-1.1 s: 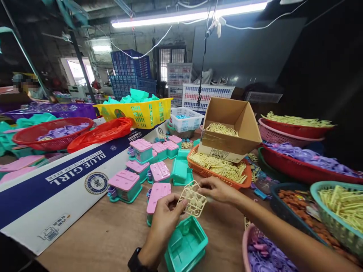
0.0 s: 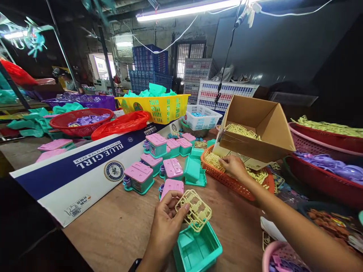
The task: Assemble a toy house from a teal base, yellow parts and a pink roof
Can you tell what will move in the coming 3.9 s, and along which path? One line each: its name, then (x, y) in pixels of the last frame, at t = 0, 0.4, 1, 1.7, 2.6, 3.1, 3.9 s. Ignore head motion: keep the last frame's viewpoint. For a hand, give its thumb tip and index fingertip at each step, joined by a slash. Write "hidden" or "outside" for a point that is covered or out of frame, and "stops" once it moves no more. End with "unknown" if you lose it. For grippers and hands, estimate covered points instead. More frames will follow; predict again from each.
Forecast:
open teal house base: (197, 246) (197, 246) (197, 246) (197, 246) (197, 246) (203, 263) (200, 252)
yellow plastic parts frame: (194, 209) (200, 217) (206, 223) (207, 227) (209, 231) (201, 246) (206, 254)
yellow plastic parts frame: (193, 211) (199, 217) (203, 224) (204, 228) (207, 224) (198, 242) (202, 252)
left hand: (194, 202)/(183, 200) (200, 209)/(187, 204) (204, 217)/(192, 210) (205, 218)/(193, 213) (202, 219)/(195, 210) (192, 256)/(195, 236) (193, 255)/(203, 242)
right hand: (219, 160)/(222, 167) (223, 164)/(220, 164) (249, 181)/(252, 179) (246, 178)/(249, 180) (229, 231)/(220, 224) (209, 241)/(204, 231) (273, 225)/(279, 224)

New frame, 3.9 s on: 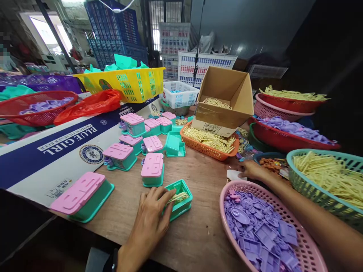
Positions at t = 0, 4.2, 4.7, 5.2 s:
open teal house base: (177, 199) (189, 188) stops
left hand: (170, 201)/(178, 191) (252, 204)/(263, 187) (283, 174)/(285, 173) (287, 166)/(280, 161)

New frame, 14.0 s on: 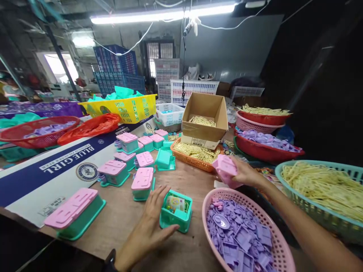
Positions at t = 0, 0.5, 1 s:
open teal house base: (176, 210) (175, 212) (165, 221)
pink roof piece: (226, 165) (220, 166) (171, 186)
stack of pink roof pieces: (227, 175) (208, 185) (208, 185)
small printed packet: (176, 204) (174, 207) (164, 211)
left hand: (173, 220)/(171, 190) (169, 222)/(165, 198) (165, 191)/(159, 179)
right hand: (229, 176)/(223, 159) (213, 180)/(216, 162) (175, 201)/(180, 171)

